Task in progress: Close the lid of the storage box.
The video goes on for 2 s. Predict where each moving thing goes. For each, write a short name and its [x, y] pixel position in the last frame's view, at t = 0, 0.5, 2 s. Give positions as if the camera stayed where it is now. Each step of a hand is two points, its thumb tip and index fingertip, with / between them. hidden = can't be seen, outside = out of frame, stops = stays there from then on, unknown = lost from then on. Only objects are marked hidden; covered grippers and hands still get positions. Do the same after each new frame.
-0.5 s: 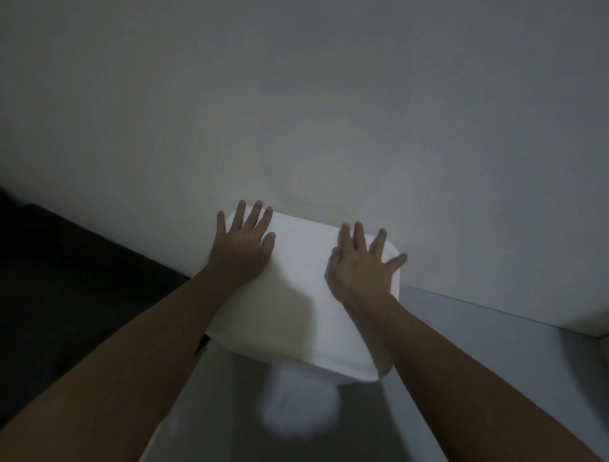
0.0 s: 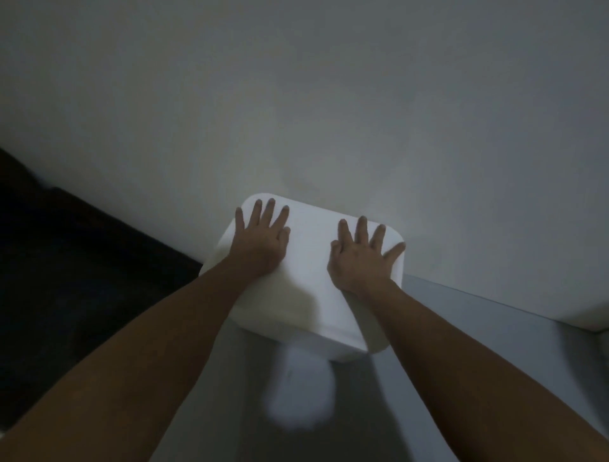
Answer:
white lidded storage box: [304, 278] [304, 279] [309, 263]
left hand: [284, 234]/[280, 220] [296, 277]/[289, 250] [282, 303]/[299, 250]
right hand: [337, 241]/[346, 219] [322, 285]/[337, 260] [357, 339]/[358, 280]

